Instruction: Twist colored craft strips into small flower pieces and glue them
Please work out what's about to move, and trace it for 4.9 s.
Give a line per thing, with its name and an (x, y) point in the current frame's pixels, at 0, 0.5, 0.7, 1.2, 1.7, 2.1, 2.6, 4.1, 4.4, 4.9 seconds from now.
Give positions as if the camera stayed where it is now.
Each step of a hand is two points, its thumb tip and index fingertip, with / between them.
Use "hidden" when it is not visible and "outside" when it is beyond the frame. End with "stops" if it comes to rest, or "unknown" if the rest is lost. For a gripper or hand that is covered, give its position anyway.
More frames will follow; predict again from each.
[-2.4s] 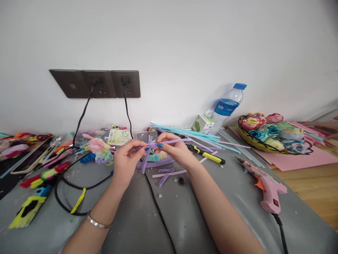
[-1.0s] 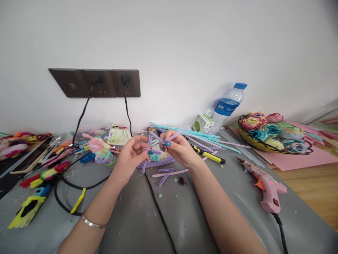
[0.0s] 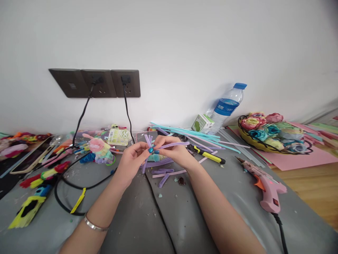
left hand: (153, 147)/(152, 150) (161, 159)/(158, 164) (160, 163)/(158, 168) (150, 151)/(150, 149) (144, 148)/(148, 148) (150, 148)/(148, 143) (149, 145)/(145, 144) (142, 140)/(140, 141) (146, 142)/(144, 144) (144, 141)/(141, 144)
right hand: (154, 151)/(155, 150) (161, 146)/(160, 146) (159, 151)/(158, 149) (161, 140)/(163, 137) (159, 141)/(164, 142) (155, 145)/(160, 145) (154, 146)/(154, 139) (152, 147)/(154, 145) (155, 143)/(158, 145) (151, 151)/(150, 150)

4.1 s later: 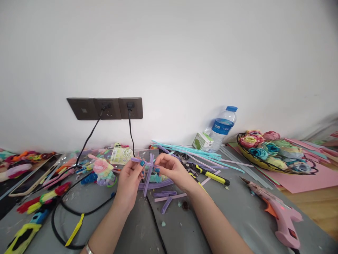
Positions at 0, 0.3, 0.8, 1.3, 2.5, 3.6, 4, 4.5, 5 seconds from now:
left hand: (145, 160)/(143, 161) (149, 163)/(147, 164) (147, 162)/(144, 164) (156, 167)/(154, 166) (155, 175)/(154, 179) (156, 171)/(156, 176) (156, 172)/(157, 175) (158, 175)/(153, 182) (153, 167)/(154, 179)
right hand: (155, 168)/(157, 166) (158, 165)/(160, 166) (154, 173)/(153, 171) (158, 165)/(158, 165) (157, 165)/(160, 163) (157, 164)/(159, 164) (159, 163)/(160, 164) (158, 165)/(158, 168) (158, 161)/(158, 164)

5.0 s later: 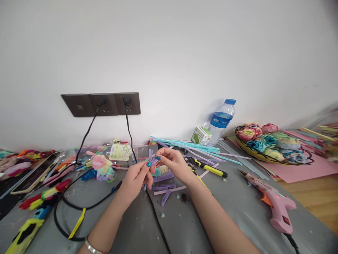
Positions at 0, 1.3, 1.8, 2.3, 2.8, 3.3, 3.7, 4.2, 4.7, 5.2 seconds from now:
left hand: (152, 162)/(153, 174) (148, 163)/(151, 162) (147, 163)/(150, 162) (146, 162)/(149, 162) (148, 163)/(152, 165) (146, 163)/(150, 161) (150, 163)/(151, 161) (162, 181)/(163, 185) (160, 179)/(164, 183) (157, 174)/(158, 177)
right hand: (156, 156)/(156, 159) (153, 159)/(154, 161) (152, 159)/(153, 164) (152, 157)/(153, 163) (154, 163)/(154, 165) (151, 159)/(153, 162) (151, 158)/(154, 162) (171, 141)/(165, 148) (171, 141)/(166, 147) (166, 144)/(163, 150)

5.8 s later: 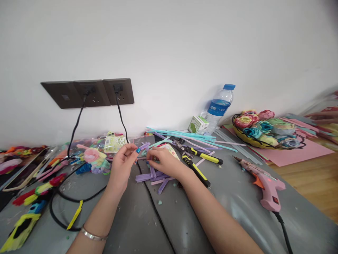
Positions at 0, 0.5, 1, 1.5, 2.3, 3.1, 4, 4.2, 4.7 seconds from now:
purple pipe-cleaner flower piece: (151, 167) (153, 148) (154, 148) (154, 148) (153, 149) (152, 152) (152, 150) stops
folded purple pipe cleaner: (143, 147) (141, 145) (154, 146) (156, 144) (157, 146) (155, 149) (157, 148) (157, 148) (158, 145)
left hand: (141, 150)/(137, 148) (140, 151)/(135, 149) (142, 152)/(139, 149) (143, 153)/(140, 148) (142, 152)/(142, 148) (140, 149)/(139, 148) (144, 153)/(143, 147) (155, 169)/(151, 166) (156, 176)/(161, 176)
right hand: (150, 162)/(149, 164) (150, 148)/(155, 147) (158, 137)/(164, 140) (154, 143)/(156, 145) (151, 147)/(154, 149) (153, 150)/(154, 150) (159, 148)/(159, 150) (157, 147)/(158, 147) (156, 144)/(157, 145)

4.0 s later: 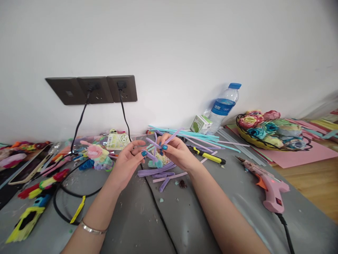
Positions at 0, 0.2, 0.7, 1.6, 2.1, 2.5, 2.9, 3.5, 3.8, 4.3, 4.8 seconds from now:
purple pipe-cleaner flower piece: (155, 147) (156, 147) (156, 147) (151, 152) (150, 152) (147, 151) (149, 151) (155, 149) stops
folded purple pipe cleaner: (161, 146) (161, 145) (161, 142) (153, 148) (153, 148) (150, 145) (152, 148) (158, 143) (157, 143) stops
left hand: (147, 151)/(145, 145) (157, 167)/(154, 164) (158, 174)/(163, 174) (149, 150)/(148, 152) (148, 149)/(147, 150) (145, 146)/(145, 149) (147, 148)/(146, 149) (157, 157)/(154, 160) (155, 159)/(154, 163) (146, 154)/(150, 154) (145, 153)/(147, 150)
right hand: (162, 146)/(161, 148) (160, 145)/(161, 146) (159, 142)/(160, 143) (152, 151)/(150, 151) (153, 151)/(152, 150) (149, 161)/(148, 150) (152, 153)/(152, 148) (156, 147)/(154, 147) (155, 148)/(154, 144) (158, 144)/(160, 143) (156, 145)/(157, 144)

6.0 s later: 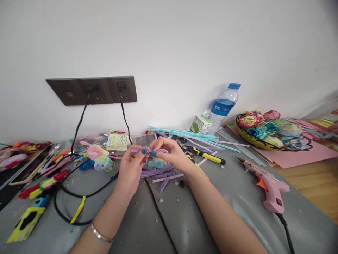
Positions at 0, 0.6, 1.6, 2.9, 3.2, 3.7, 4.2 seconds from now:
left hand: (147, 149)/(142, 150) (150, 153)/(146, 149) (155, 159)/(154, 162) (154, 158)/(158, 153) (156, 163)/(159, 166) (155, 160)/(159, 161) (149, 154)/(152, 151)
right hand: (152, 154)/(156, 152) (157, 150)/(157, 149) (156, 148)/(159, 147) (154, 149)/(154, 151) (155, 153)/(155, 156) (155, 150)/(156, 152) (152, 148)/(147, 147)

